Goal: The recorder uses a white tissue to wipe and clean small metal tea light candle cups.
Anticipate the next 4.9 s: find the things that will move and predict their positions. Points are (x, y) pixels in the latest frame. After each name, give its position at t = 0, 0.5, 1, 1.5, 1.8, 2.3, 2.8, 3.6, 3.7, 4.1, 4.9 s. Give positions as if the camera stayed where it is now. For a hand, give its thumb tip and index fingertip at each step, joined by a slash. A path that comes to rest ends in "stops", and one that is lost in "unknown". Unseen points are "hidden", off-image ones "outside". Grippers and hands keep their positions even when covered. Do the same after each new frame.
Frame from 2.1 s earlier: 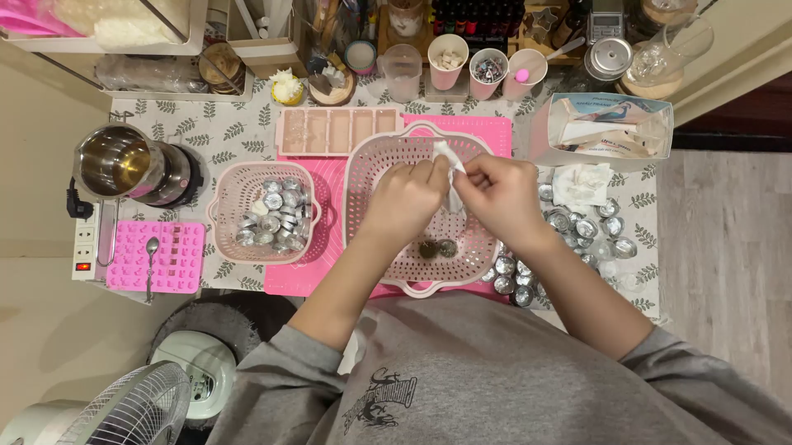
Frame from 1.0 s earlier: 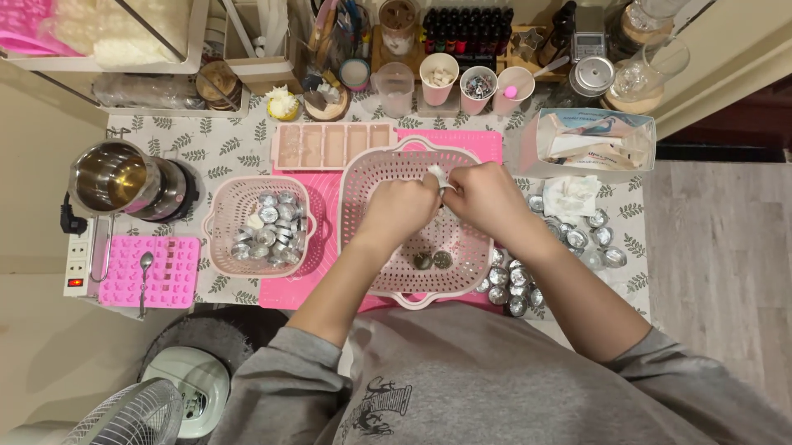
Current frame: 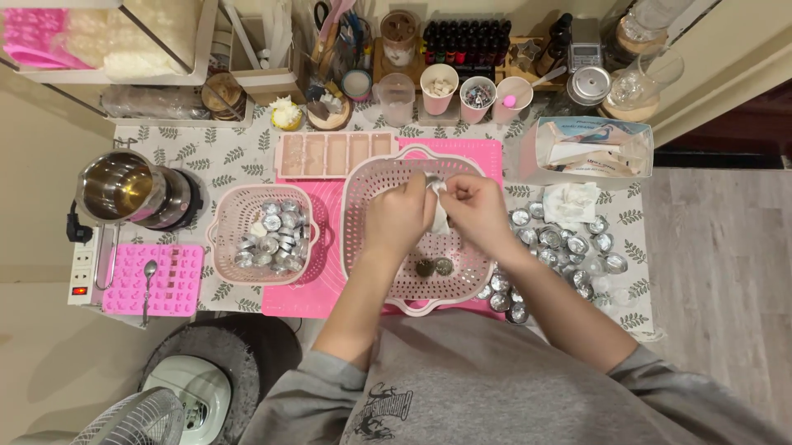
white tissue: (439, 208) (436, 203) (439, 185) (443, 197) (444, 209) (444, 209) (459, 200) (454, 211) (452, 206) (447, 205) (460, 220)
small metal tea light cup: (434, 184) (437, 176) (435, 177) (440, 187) (440, 175) (439, 171) (479, 167) (463, 181) (461, 180) (456, 179) (471, 195)
left hand: (430, 188)/(418, 189) (432, 177)/(421, 179) (435, 180)/(421, 183) (436, 189)/(421, 190) (436, 177)/(424, 179) (435, 173)/(426, 172) (426, 194)/(437, 179) (437, 202)/(440, 183) (432, 199)/(428, 202) (450, 206)/(448, 185) (452, 211)/(456, 203)
right hand: (441, 194)/(445, 204) (440, 186)/(437, 198) (446, 183)/(449, 189) (447, 190)/(453, 188) (444, 184)/(442, 197) (447, 181)/(440, 196) (481, 165)/(464, 170) (470, 185)/(474, 194) (469, 187)/(479, 193) (467, 184)/(474, 190) (486, 199)/(486, 189)

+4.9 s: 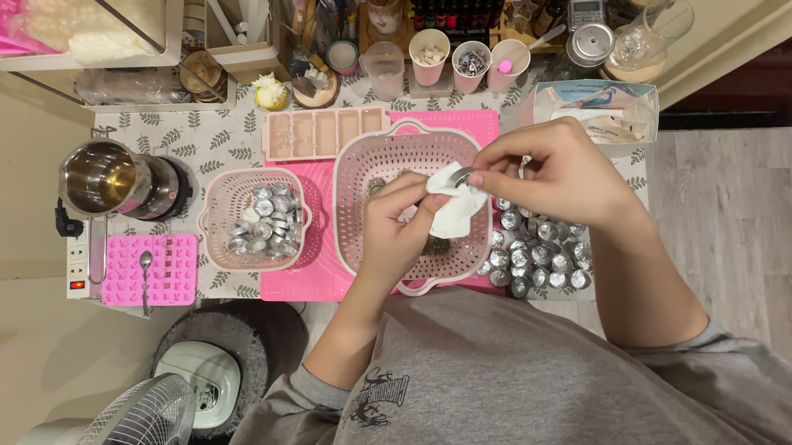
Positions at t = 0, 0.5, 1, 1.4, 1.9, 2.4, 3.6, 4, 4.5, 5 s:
white tissue: (453, 204) (462, 193) (421, 184) (428, 213) (504, 225) (496, 212) (449, 210) (460, 211) (465, 209) (400, 213)
small metal tea light cup: (463, 177) (484, 176) (534, 170) (566, 194) (533, 233) (549, 218) (590, 216) hidden hidden hidden
left hand: (444, 195)/(448, 186) (440, 184)/(449, 197) (396, 172)/(412, 168) (423, 193)/(430, 175) (531, 254)/(544, 215) (523, 234)/(530, 196) (431, 188)/(431, 197) (441, 190)/(448, 181) (437, 205)/(436, 164) (379, 221)/(393, 208)
right hand: (480, 181)/(479, 170) (507, 177)/(511, 176) (559, 169)/(565, 168) (587, 197)/(584, 200) (546, 234)/(554, 231) (564, 223)/(570, 219) (600, 210)/(602, 220) (608, 193)/(611, 199) (478, 205)/(470, 210) (430, 193)/(417, 203)

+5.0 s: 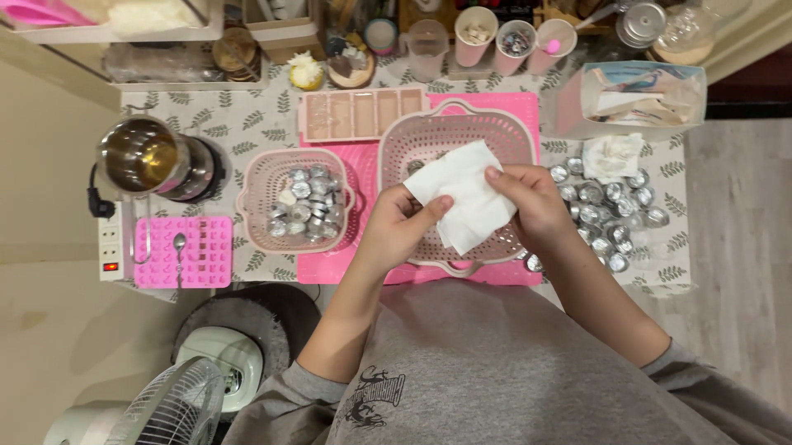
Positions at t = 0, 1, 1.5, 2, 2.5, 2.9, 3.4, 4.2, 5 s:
white tissue: (463, 194) (347, 217) (374, 198) (384, 192) (376, 186) (349, 174) (405, 180) (493, 185) (513, 173)
small metal tea light cup: hidden hidden hidden hidden (305, 161) (333, 174) (372, 180) (467, 181) (486, 198)
left hand: (445, 201)/(455, 189) (314, 186)/(310, 155) (300, 185)/(303, 178) (298, 183)/(293, 174) (300, 164)/(294, 159) (327, 163)/(336, 152) (394, 204)/(390, 154) (488, 195)/(484, 161) (489, 218)/(492, 192)
right hand: (494, 174)/(478, 184) (372, 197)/(370, 193) (372, 183)/(377, 179) (385, 175)/(388, 168) (377, 174)/(379, 173) (336, 176)/(340, 166) (391, 180)/(395, 170) (490, 200)/(472, 174) (542, 214)/(489, 187)

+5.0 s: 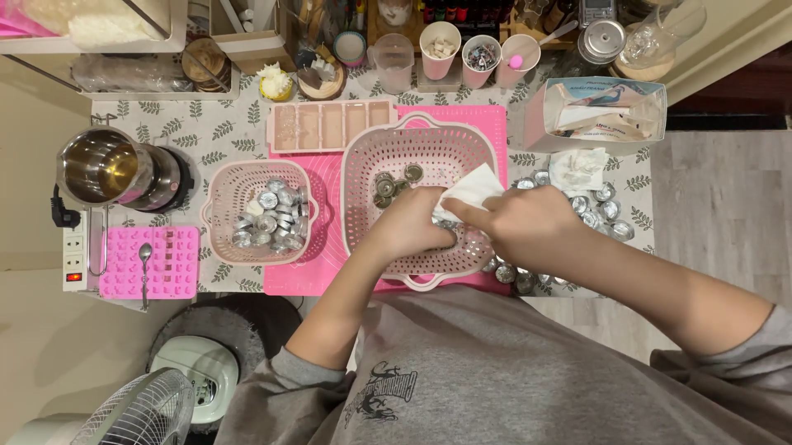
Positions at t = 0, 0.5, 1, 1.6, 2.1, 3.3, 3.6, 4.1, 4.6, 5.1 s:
white tissue: (469, 194) (465, 224) (502, 204) (461, 233) (461, 223) (521, 213) (478, 195) (477, 235) (491, 210) (477, 199)
small metal tea light cup: (445, 218) (451, 207) (433, 198) (436, 197) (434, 202) (441, 200) (444, 205) (447, 203) (417, 191) (427, 203)
left hand: (448, 237)/(452, 211) (445, 215)/(446, 198) (456, 211)/(443, 187) (446, 212)/(446, 189) (447, 211)/(445, 188) (456, 214)/(448, 180) (455, 218)/(452, 176) (440, 201)/(446, 185) (445, 199)/(432, 169) (455, 221)/(455, 195)
right hand: (497, 235)/(446, 208) (474, 231)/(449, 210) (499, 192)/(476, 177) (457, 222)/(432, 194) (462, 238)/(436, 194) (519, 193)/(493, 175) (483, 235)/(449, 187) (465, 224)/(444, 217) (496, 184)/(469, 168) (498, 185)/(485, 161)

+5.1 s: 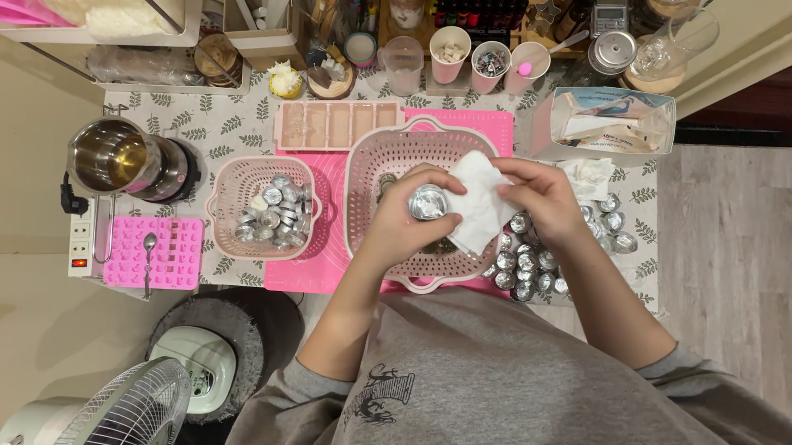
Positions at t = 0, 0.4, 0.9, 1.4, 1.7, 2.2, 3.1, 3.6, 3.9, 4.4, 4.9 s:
white tissue: (479, 201) (467, 185) (475, 219) (462, 200) (472, 207) (479, 203) (456, 198) (462, 200) (464, 188) (453, 186) (460, 195)
small metal tea light cup: (428, 203) (440, 198) (470, 186) (494, 176) (486, 185) (472, 182) (458, 187) (462, 162) (459, 180) (448, 184) (453, 188)
left hand: (456, 221)/(456, 196) (466, 213)/(448, 146) (469, 223)/(468, 131) (430, 185)/(439, 177) (466, 202)/(459, 174) (482, 212)/(464, 175) (452, 189)/(447, 177) (454, 171)/(450, 156) (441, 180)/(440, 171) (437, 183)/(425, 179) (444, 183)/(429, 180)
right hand: (500, 188)/(488, 164) (482, 185)/(477, 167) (467, 199)/(459, 185) (480, 181)/(473, 171) (476, 188)/(474, 170) (480, 182)/(480, 172) (466, 183)/(475, 180) (469, 175)/(476, 174) (465, 177)/(476, 175) (456, 182)/(465, 176) (459, 182)/(470, 179)

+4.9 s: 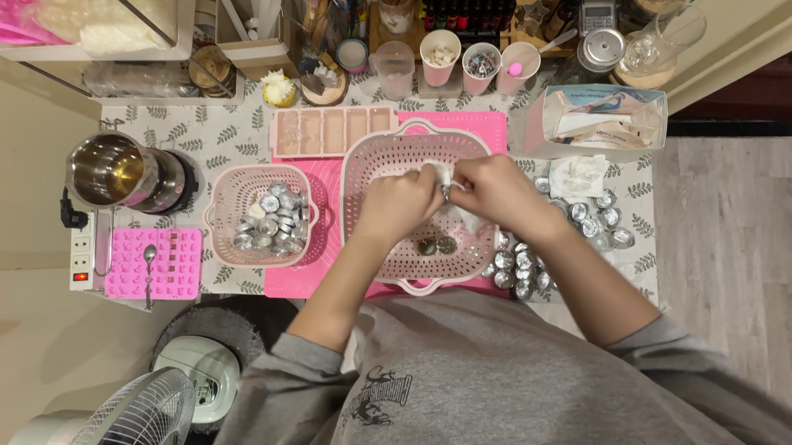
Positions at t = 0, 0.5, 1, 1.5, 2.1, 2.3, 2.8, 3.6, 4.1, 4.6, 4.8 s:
white tissue: (453, 198) (442, 197) (436, 191) (438, 190) (439, 195) (440, 209) (434, 196) (506, 192) (653, 200) (674, 251) (664, 251)
small metal tea light cup: (445, 190) (436, 171) (443, 168) (444, 163) (443, 163) (438, 165) (437, 162) (459, 185) (539, 207) (570, 211) hidden
left hand: (437, 186)/(422, 184) (432, 177)/(418, 178) (435, 170)/(423, 174) (435, 164)/(425, 170) (435, 164)/(422, 171) (435, 169)/(419, 173) (432, 162)/(422, 168) (457, 203)/(464, 162) (532, 225)/(547, 195) (553, 246)/(580, 227) (556, 249)/(582, 214)
right hand: (451, 184)/(463, 181) (444, 179)/(449, 189) (444, 182)/(438, 203) (441, 179)/(440, 202) (440, 179)/(439, 207) (441, 173)/(439, 196) (436, 184)/(435, 210) (519, 193)/(513, 210) (671, 206)/(666, 185) (697, 257)/(698, 242) (686, 259)/(693, 251)

